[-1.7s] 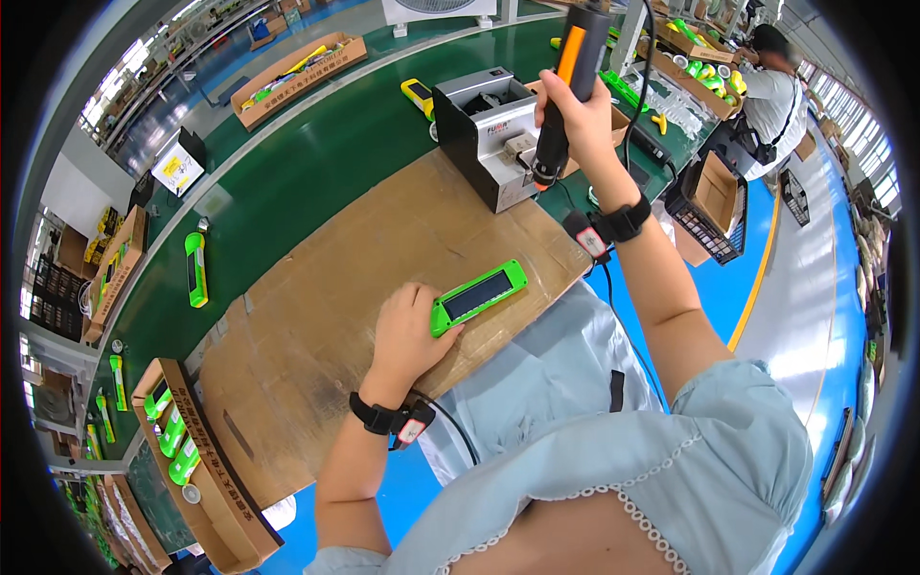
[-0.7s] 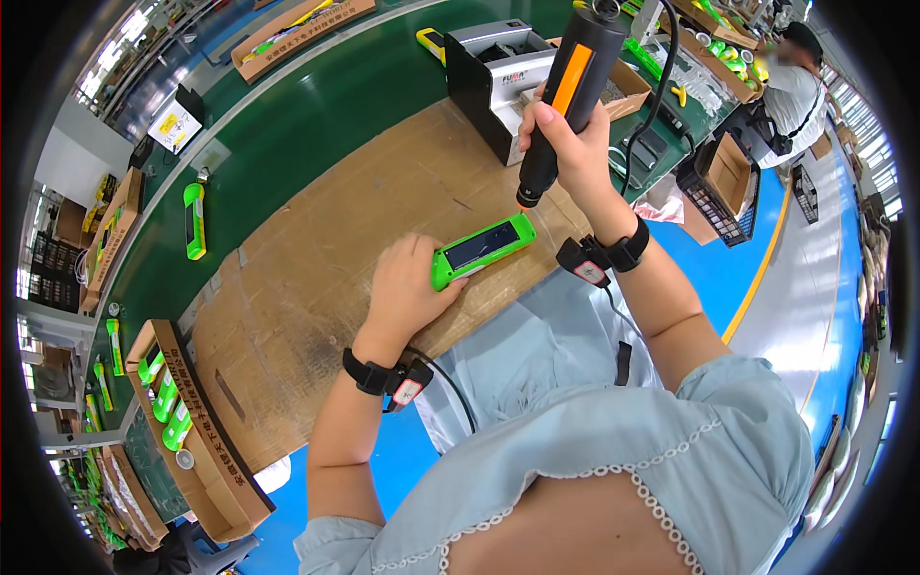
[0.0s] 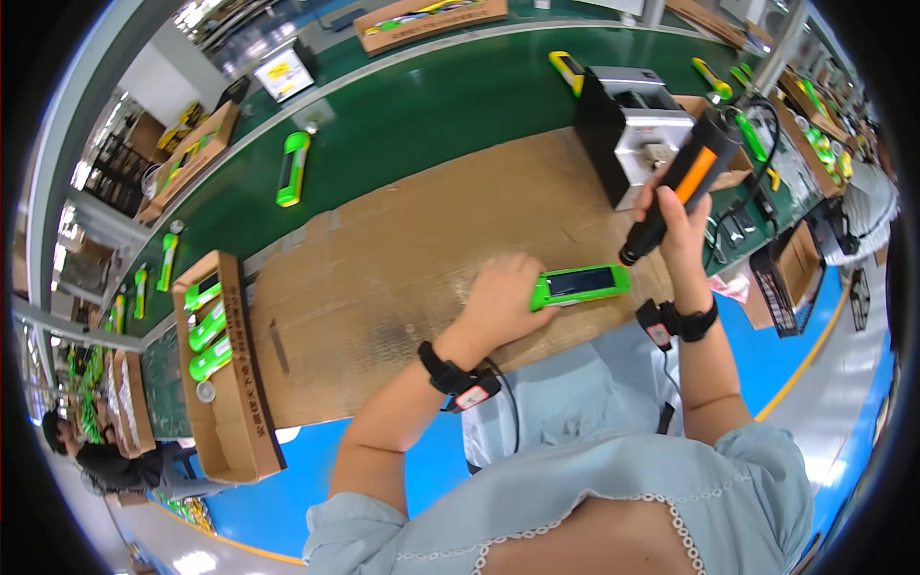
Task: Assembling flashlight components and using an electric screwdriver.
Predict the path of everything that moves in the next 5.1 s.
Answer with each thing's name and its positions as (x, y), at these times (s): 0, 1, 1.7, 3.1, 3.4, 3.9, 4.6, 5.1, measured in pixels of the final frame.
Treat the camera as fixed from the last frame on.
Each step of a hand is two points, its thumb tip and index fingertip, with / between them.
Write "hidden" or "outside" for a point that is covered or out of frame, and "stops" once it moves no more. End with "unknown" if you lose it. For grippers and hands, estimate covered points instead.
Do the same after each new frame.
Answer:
black and orange electric screwdriver: (684, 180) (714, 120) (605, 176) (720, 106) (676, 211) (621, 228) (595, 235) (635, 242)
green solar flashlight: (572, 286) (566, 278) (567, 275) (567, 275) (554, 267) (546, 273) (541, 274) (562, 285)
right hand: (654, 185)/(656, 175) (699, 89)/(698, 101) (582, 175)/(577, 148) (694, 90)/(697, 91) (671, 222)/(654, 148) (628, 241)/(622, 173) (579, 246)/(591, 200) (614, 239)/(613, 185)

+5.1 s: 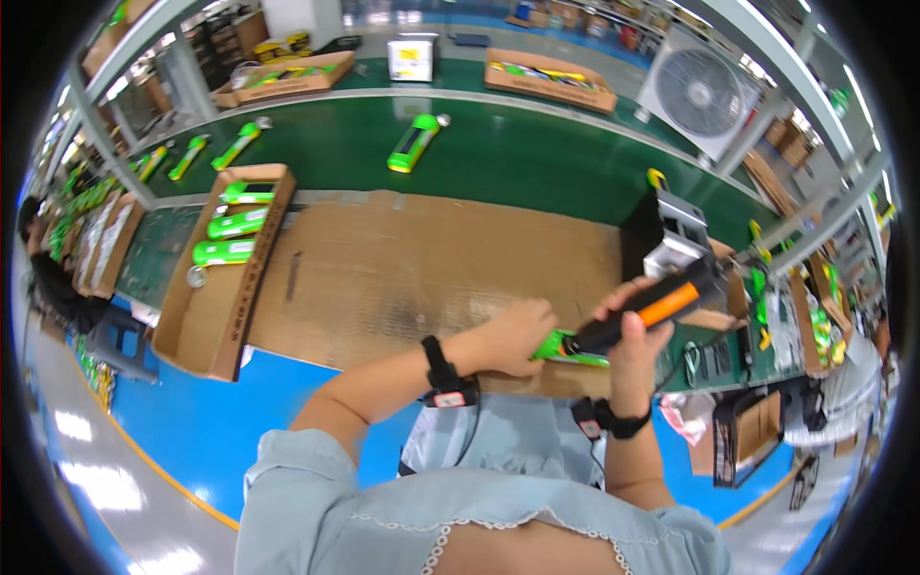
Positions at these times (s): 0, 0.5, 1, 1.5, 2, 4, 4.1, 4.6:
black and orange electric screwdriver: (650, 308) (692, 359) (746, 280) (746, 280) (746, 280) (746, 311) (759, 292) (759, 308)
green solar flashlight: (561, 348) (574, 342) (569, 219) (585, 173) stops
green solar flashlight: (413, 144) (413, 144) (413, 144) (413, 144) (327, 128) (539, 297) (539, 302) (617, 356)
green solar flashlight: (237, 145) (237, 145) (237, 145) (237, 145) (237, 145) (489, 251) (483, 256) (483, 256)
left hand: (540, 358)/(550, 328) (538, 360)/(533, 329) (553, 250)/(536, 227) (518, 150)/(493, 145) (326, 144)/(304, 145) (491, 315)/(499, 274) (494, 337)/(517, 293) (568, 360)/(583, 327)
right hand: (627, 316)/(640, 282) (643, 377)/(677, 338) (614, 375)/(624, 374) (617, 388)/(619, 386) (616, 396)/(620, 393) (676, 328)/(701, 304) (687, 303)/(720, 276) (714, 300)/(724, 279)

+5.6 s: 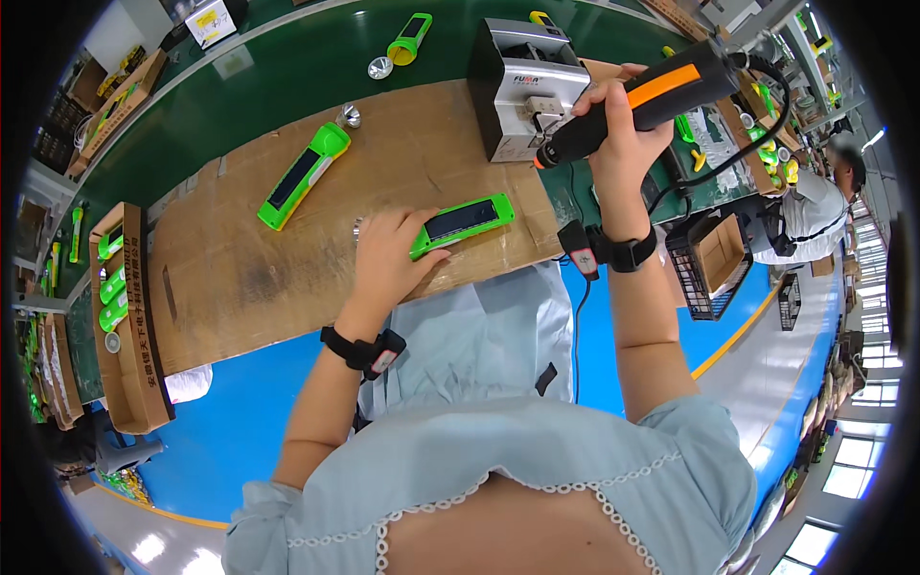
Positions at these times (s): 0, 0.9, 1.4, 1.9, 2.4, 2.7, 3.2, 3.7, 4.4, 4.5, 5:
black and orange electric screwdriver: (640, 105) (638, 129) (626, 157) (623, 163) (613, 170) (641, 173) (635, 68) (628, 133) (565, 116) (564, 112) (652, 85)
right hand: (604, 77)/(622, 72) (599, 113)/(612, 96) (585, 146)/(603, 129) (570, 153)/(589, 136) (554, 159)/(574, 143) (608, 157)/(620, 127) (598, 39)/(612, 44) (588, 121)/(600, 103) (524, 112)/(533, 103) (519, 113)/(529, 104) (640, 54)/(648, 59)

